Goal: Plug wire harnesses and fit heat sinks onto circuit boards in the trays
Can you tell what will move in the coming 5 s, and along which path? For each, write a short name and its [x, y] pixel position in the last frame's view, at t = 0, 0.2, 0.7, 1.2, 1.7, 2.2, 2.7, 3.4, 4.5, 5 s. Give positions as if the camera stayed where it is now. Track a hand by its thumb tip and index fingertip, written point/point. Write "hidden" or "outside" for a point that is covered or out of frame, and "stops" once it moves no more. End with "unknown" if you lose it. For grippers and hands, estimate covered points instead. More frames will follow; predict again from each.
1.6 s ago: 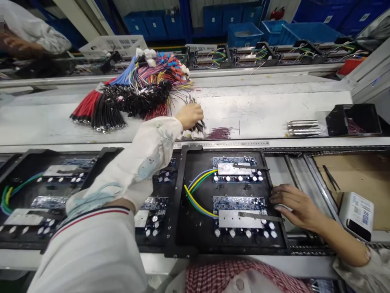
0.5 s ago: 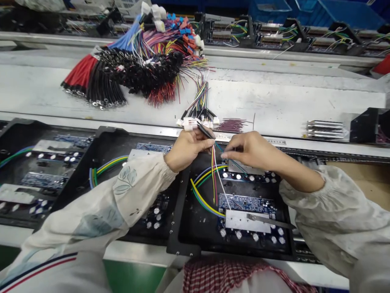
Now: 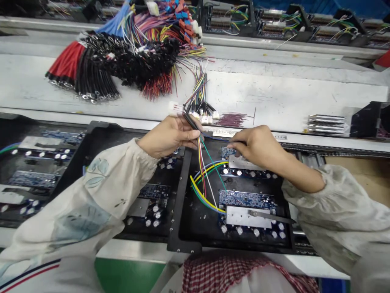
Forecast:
multicolored wire harness with white plug: [197, 132] [198, 131] [201, 132] [208, 126] [208, 124] [208, 122] [208, 123] [210, 126] stops
left hand: [205, 135]/[200, 128] [207, 135]/[200, 129] [209, 136]/[202, 131] [213, 129]/[209, 124] [213, 128]/[209, 125] [214, 127]/[209, 123] [215, 127]/[205, 123] [216, 127]/[208, 123] [213, 130]/[208, 125] [214, 130]/[208, 124]
right hand: [228, 144]/[228, 147] [224, 146]/[224, 144] [224, 147]/[223, 146] [222, 158]/[222, 158] [224, 148]/[223, 146] [218, 167]/[223, 168] [239, 144]/[239, 144] [238, 150]/[236, 149] [223, 151]/[223, 149] [220, 165]/[220, 167]

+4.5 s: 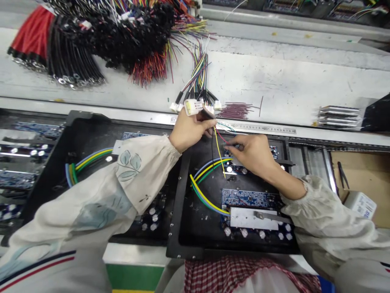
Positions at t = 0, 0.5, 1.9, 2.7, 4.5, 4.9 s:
multicolored wire harness with white plug: [211, 119] [212, 119] [214, 125] [216, 130] [214, 138] [214, 138]
left hand: [216, 123]/[211, 117] [217, 122]/[211, 116] [219, 127]/[213, 125] [218, 130]/[211, 130] unknown
right hand: [227, 147]/[226, 145] [223, 163]/[224, 165] [227, 149]/[228, 148] [228, 142]/[227, 141] [324, 208]/[317, 198] [223, 234]/[226, 235]

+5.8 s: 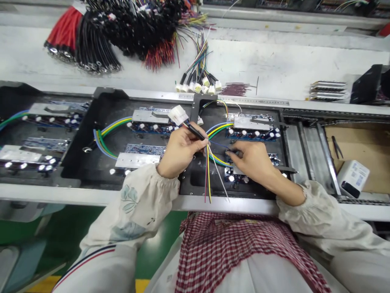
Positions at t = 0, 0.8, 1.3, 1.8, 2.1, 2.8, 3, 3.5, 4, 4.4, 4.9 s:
multicolored wire harness with white plug: [203, 138] [208, 135] [209, 136] [211, 134] [212, 137] [211, 136] [210, 137] [214, 139] stops
left hand: [214, 141]/[206, 138] [221, 137]/[210, 135] [218, 139]/[211, 136] [217, 138]/[212, 135] [216, 140]/[214, 137] [216, 139]/[213, 137] [217, 138]/[213, 136] [218, 142]/[215, 140] stops
right hand: [229, 153]/[228, 153] [247, 148]/[247, 147] [244, 149]/[244, 149] [235, 168]/[233, 170] [230, 156]/[229, 155] [230, 164]/[230, 160] [226, 168]/[225, 168] [230, 153]/[227, 152] [230, 153]/[229, 152] [227, 166]/[225, 166] [229, 155]/[228, 155]

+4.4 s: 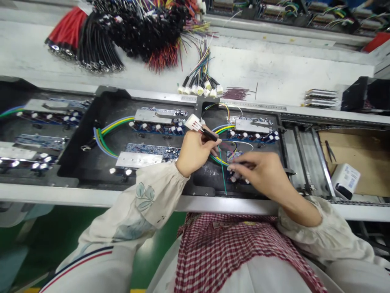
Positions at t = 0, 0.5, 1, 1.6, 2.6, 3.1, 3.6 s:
multicolored wire harness with white plug: [216, 139] [217, 141] [217, 139] [221, 146] [217, 153] [211, 151] [211, 151]
black tray with two circuit boards: [239, 150] [239, 150] [239, 150] [239, 150] [243, 152] [250, 149] [202, 150]
black tray with two circuit boards: [131, 140] [131, 140] [131, 140] [131, 140] [131, 140] [142, 140] [83, 137]
black tray with two circuit boards: [35, 131] [35, 131] [35, 131] [35, 131] [35, 131] outside outside
left hand: [221, 141]/[217, 139] [222, 143]/[217, 141] [221, 142]/[217, 142] [218, 149]/[219, 148] [212, 163]/[206, 167] [197, 157]/[194, 134] [139, 151]/[139, 130]
right hand: [229, 166]/[227, 166] [231, 155]/[229, 155] [227, 171]/[228, 169] [229, 153]/[228, 153] [291, 142]/[290, 141] [286, 152]/[284, 142] unknown

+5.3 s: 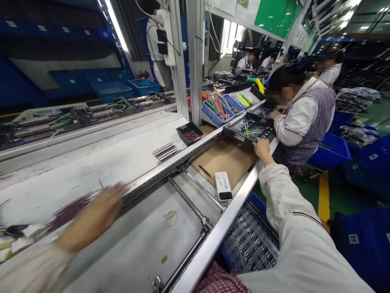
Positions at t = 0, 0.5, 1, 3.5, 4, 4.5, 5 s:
black tray with two circuit boards: [251, 130] [234, 148] [190, 207] [129, 269] stops
flat aluminum heat sink: hidden hidden hidden hidden hidden [246, 211] [92, 227]
right hand: [253, 143]/[257, 143] [230, 172]/[236, 172] [220, 177]/[225, 183] unknown

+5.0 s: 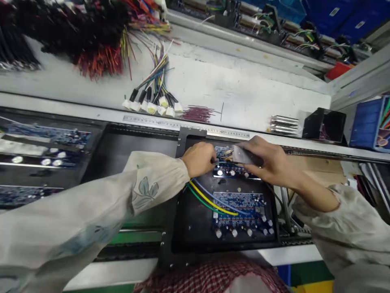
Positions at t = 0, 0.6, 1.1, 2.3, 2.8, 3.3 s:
flat aluminum heat sink: [245, 155] [230, 161] [228, 161] [241, 160] stops
left hand: [212, 165]/[214, 163] [210, 159]/[220, 153] [211, 158]/[219, 158] [208, 163]/[226, 158] stops
right hand: [242, 164]/[236, 146] [234, 168]/[225, 153] [232, 169]/[223, 153] [257, 167]/[250, 155] [302, 172]/[306, 174] [301, 174]/[304, 178]

